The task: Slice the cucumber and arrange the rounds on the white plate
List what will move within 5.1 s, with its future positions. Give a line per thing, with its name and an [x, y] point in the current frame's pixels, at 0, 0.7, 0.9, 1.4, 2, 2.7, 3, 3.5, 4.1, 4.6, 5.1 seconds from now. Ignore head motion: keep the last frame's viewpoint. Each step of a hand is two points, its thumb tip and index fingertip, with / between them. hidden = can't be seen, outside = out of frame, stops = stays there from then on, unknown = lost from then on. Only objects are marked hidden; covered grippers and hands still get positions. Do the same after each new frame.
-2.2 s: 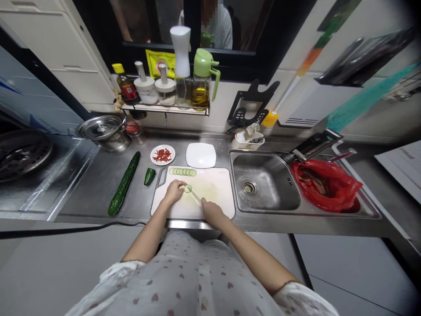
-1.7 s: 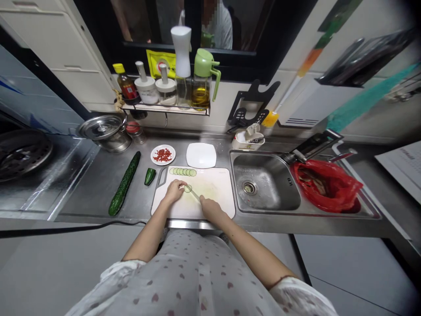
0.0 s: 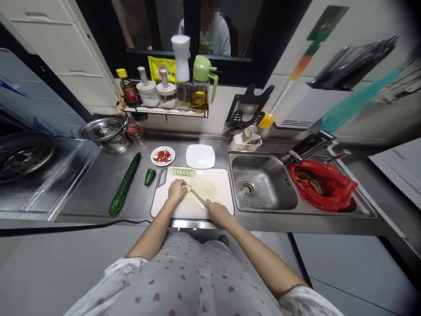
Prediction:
kitchen knife: [201, 200] [208, 198] [208, 197] [208, 196] [209, 197] [209, 196] [208, 196] [208, 196] [203, 199] [202, 198] [201, 196]
cucumber slice: [188, 188] [177, 181] [174, 179] stops
cucumber slice: [193, 173] [193, 173] [193, 173] [193, 173] [193, 173] [192, 180] [188, 185] [190, 187] stops
left hand: [184, 188]/[185, 186] [174, 181]/[173, 179] [169, 180]/[170, 177] [166, 179]/[168, 178] [189, 174]/[189, 169] [188, 178]/[190, 176] [183, 185]/[185, 182] [189, 192]/[186, 191] [188, 191]/[188, 184] stops

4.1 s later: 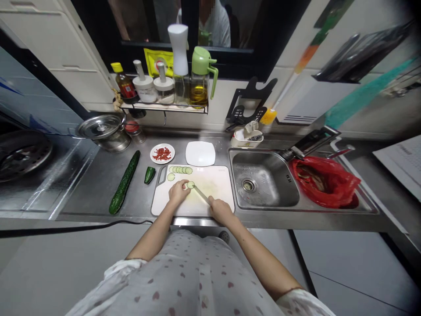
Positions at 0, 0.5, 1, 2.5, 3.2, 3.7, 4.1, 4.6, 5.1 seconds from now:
kitchen knife: [204, 197] [202, 195] [201, 194] [199, 190] [201, 192] [209, 188] [214, 185] stops
cucumber slice: [190, 184] [191, 184] [191, 185] [191, 184] [191, 184] [191, 184] [192, 185] [191, 186] [173, 179]
left hand: [189, 188]/[188, 182] [189, 188]/[187, 183] [188, 187]/[187, 184] [188, 187]/[188, 183] [188, 187]/[188, 184] [189, 187]/[187, 180] [190, 185]/[188, 182] [189, 184]/[187, 184] [170, 179]/[169, 179]
right hand: [214, 207]/[210, 203] [214, 207]/[209, 202] [212, 203]/[207, 199] [210, 195]/[206, 194] [213, 198]/[208, 197] [218, 199]/[216, 194] [219, 197]/[218, 191] stops

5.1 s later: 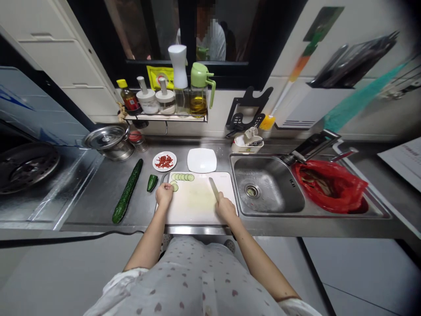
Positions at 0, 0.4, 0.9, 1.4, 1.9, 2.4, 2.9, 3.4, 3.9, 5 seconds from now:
kitchen knife: [216, 191] [216, 191] [215, 190] [215, 191] [215, 191] [215, 191] [207, 199] [203, 203] [202, 202] [199, 198]
cucumber slice: [191, 177] [191, 177] [191, 177] [191, 177] [192, 182] [193, 189] stops
left hand: [172, 187]/[171, 187] [170, 187]/[170, 186] [173, 184]/[172, 182] [189, 178]/[188, 173] [188, 181]/[188, 177] [190, 191]/[188, 190] stops
right hand: [220, 203]/[219, 198] [221, 203]/[219, 198] [220, 203]/[219, 198] [220, 203]/[218, 197] [220, 203]/[219, 197] [220, 203]/[219, 197] [215, 211]/[212, 206] [212, 215]/[208, 210] [210, 216]/[206, 210] [207, 211]/[203, 204]

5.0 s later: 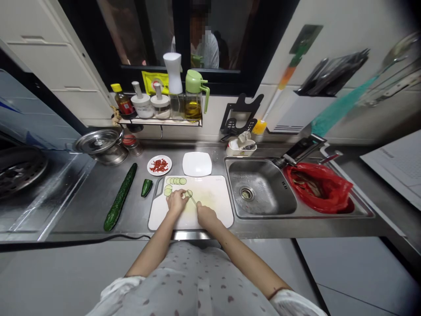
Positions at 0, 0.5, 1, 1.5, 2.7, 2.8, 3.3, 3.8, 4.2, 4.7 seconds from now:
kitchen knife: [195, 202] [194, 200] [195, 199] [197, 201] [209, 197] [209, 197] [208, 196] [209, 197] stops
cucumber slice: [189, 193] [189, 193] [189, 194] [189, 193] [188, 193] [188, 193] [189, 194] [171, 193] [168, 194] hidden
left hand: [188, 196]/[186, 192] [187, 196]/[186, 193] [187, 196]/[186, 192] [187, 196]/[185, 192] [188, 195]/[185, 189] [188, 195]/[185, 190] [186, 193]/[186, 193] [170, 193]/[168, 195] [163, 195]/[163, 194] [170, 188]/[169, 185]
right hand: [202, 215]/[198, 208] [203, 212]/[199, 206] [204, 207]/[199, 204] [205, 211]/[201, 208] [214, 208]/[213, 204] [214, 208]/[213, 203] [214, 209]/[212, 202] [215, 211]/[213, 203] [214, 211]/[215, 198] [217, 212]/[218, 198]

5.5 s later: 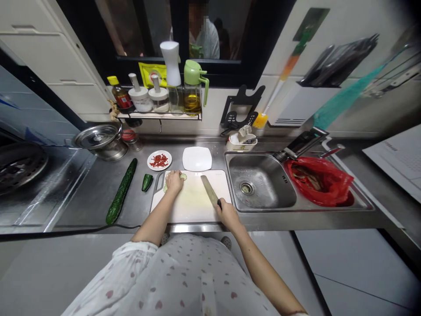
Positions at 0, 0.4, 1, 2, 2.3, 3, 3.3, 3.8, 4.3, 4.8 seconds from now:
kitchen knife: [212, 193] [211, 193] [203, 203] [202, 203] [202, 202] [199, 199] stops
cucumber slice: [184, 177] [185, 186] stops
left hand: [182, 178]/[181, 174] [183, 187]/[182, 183] [186, 191]/[184, 186] stops
right hand: [217, 205]/[219, 204] [216, 204]/[217, 203] [211, 213]/[214, 214] [211, 214]/[213, 215] [210, 212]/[212, 212] [207, 209]/[209, 209] stops

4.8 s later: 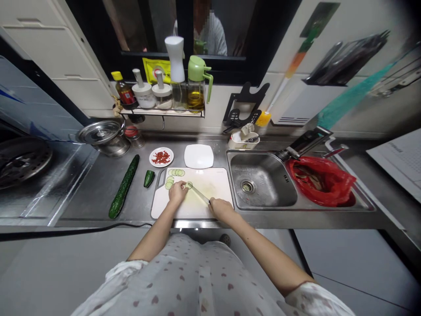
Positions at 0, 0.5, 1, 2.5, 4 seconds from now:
kitchen knife: [202, 195] [211, 192] stops
cucumber slice: [189, 185] [189, 184] [189, 185] [168, 189] hidden
left hand: [186, 188]/[185, 184] [188, 186]/[186, 182] [188, 186]/[186, 183] [165, 189]/[165, 190] [180, 175]/[181, 175]

